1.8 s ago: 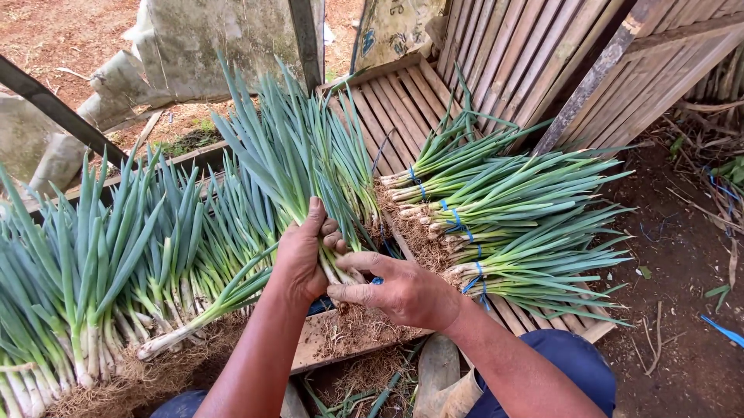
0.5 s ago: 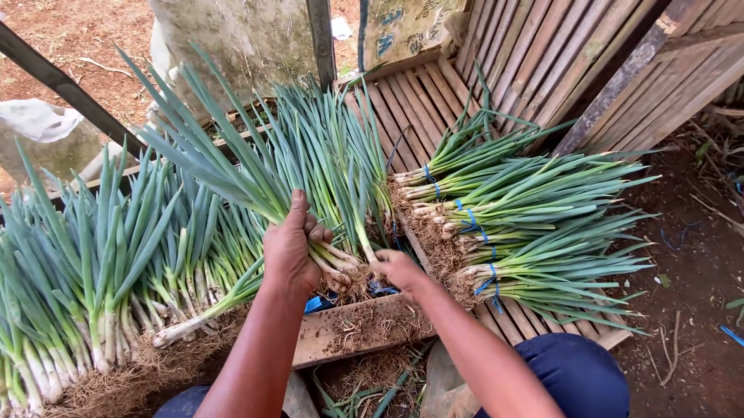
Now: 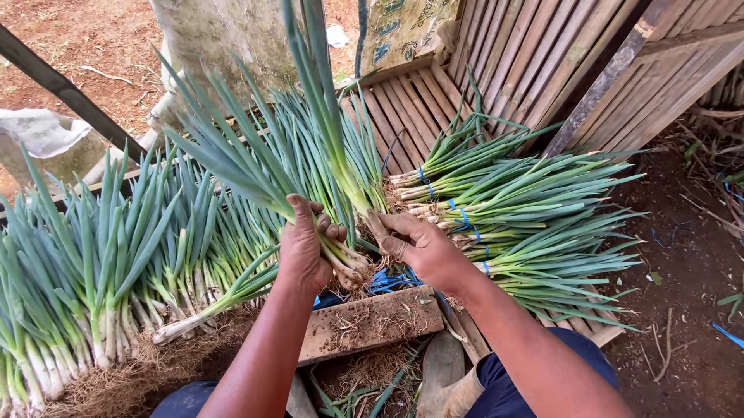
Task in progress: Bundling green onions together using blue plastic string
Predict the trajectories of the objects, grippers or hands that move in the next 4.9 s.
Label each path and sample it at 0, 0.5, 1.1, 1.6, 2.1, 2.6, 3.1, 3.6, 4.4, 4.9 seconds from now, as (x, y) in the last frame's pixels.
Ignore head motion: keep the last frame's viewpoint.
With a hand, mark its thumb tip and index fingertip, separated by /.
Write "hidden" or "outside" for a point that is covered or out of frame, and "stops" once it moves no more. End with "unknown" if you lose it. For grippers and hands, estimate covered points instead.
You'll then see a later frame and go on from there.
bunch of green onions: (265, 188) (274, 187) (258, 188) (263, 184) (252, 185) (244, 180) (208, 180) (234, 179) (237, 175) (223, 166)
left hand: (289, 195)/(318, 208) (324, 195)/(324, 209) (310, 187)/(305, 202) (319, 187)/(312, 202) (302, 184)/(302, 204) (298, 186)/(302, 205) (266, 187)/(268, 201) (294, 190)/(291, 197) (293, 188)/(293, 194) (268, 174)/(276, 205)
right hand: (377, 238)/(367, 217) (361, 259)/(357, 234) (367, 253)/(363, 238) (363, 263)/(366, 250) (377, 252)/(367, 249) (376, 267)/(377, 280) (372, 268)/(366, 221) (363, 267)/(365, 255) (363, 266)/(359, 248) (362, 279)/(379, 295)

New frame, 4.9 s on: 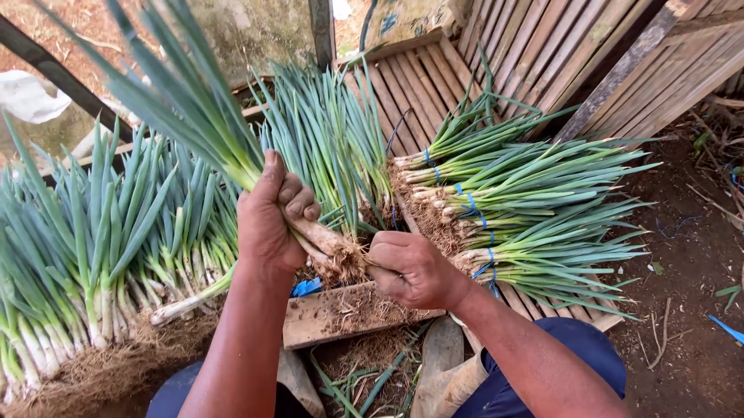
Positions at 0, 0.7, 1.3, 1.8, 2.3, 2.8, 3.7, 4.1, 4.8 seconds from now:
bunch of green onions: (221, 139) (176, 156) (181, 144) (283, 148) (320, 167) (317, 163) (316, 163) (327, 158) (282, 164)
forked green onion stalk: hidden hidden (353, 187) (385, 141) (374, 152) (358, 153) (377, 148) (388, 141) (406, 129)
left hand: (270, 149)/(278, 184) (248, 153)/(252, 173) (258, 155)/(257, 171) (346, 181)/(336, 184) (374, 201)/(368, 202) (378, 202)/(365, 198) (392, 219)/(374, 198) (383, 200)/(369, 193) (357, 183)/(343, 191)
right hand: (368, 262)/(385, 279) (345, 271)/(364, 251) (363, 259)/(373, 248) (406, 232)/(397, 207) (398, 245)/(381, 211) (403, 255)/(382, 214) (390, 241)/(388, 200) (382, 242)/(379, 216) (405, 212)/(403, 199)

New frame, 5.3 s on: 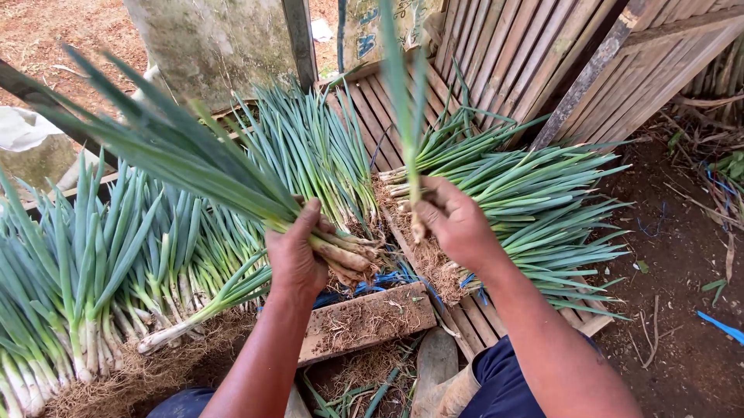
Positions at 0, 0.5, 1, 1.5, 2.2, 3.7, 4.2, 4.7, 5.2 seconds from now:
bunch of green onions: (238, 188) (297, 185) (293, 185) (294, 178) (204, 176) (150, 210) (206, 195) (188, 186) (229, 184)
forked green onion stalk: (409, 134) (337, 192) hidden hidden hidden hidden hidden hidden hidden
left hand: (314, 199)/(299, 200) (356, 218)/(340, 203) (346, 222)/(339, 195) (354, 231)/(341, 182) (276, 193)/(263, 180) (241, 199)/(219, 204) (271, 200)/(259, 209) (269, 193)/(250, 198) (305, 203)/(287, 201)
right hand: (418, 206)/(409, 187) (378, 238)/(364, 224) (376, 242)/(354, 228) (366, 241)/(357, 224) (391, 237)/(372, 211) (340, 276)/(359, 226) (354, 294)/(371, 304) (367, 275)/(378, 243) (380, 263)/(387, 274)

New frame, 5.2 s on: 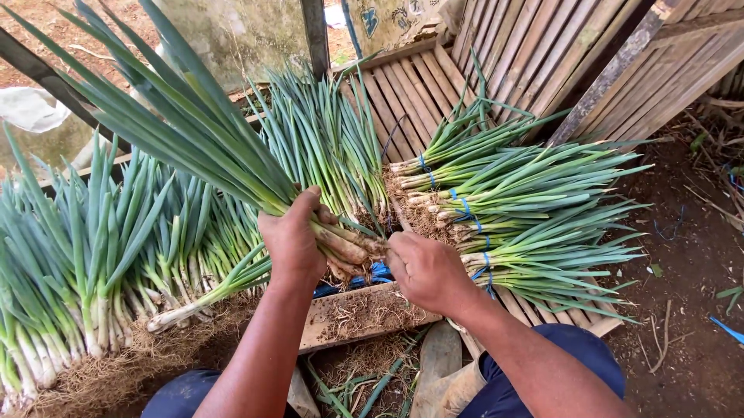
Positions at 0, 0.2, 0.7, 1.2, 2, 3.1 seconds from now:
bunch of green onions: (242, 168) (168, 170) (176, 164) (169, 154) (275, 155) (92, 176)
left hand: (317, 191)/(299, 189) (256, 174)/(235, 173) (278, 178)/(252, 173) (272, 171)/(250, 163) (362, 200)/(342, 185) (161, 177)/(150, 184)
right hand: (390, 255)/(396, 266) (420, 220)/(416, 226) (373, 252)/(373, 221) (401, 230)/(403, 241) (337, 254)/(345, 217) (204, 313)/(225, 293)

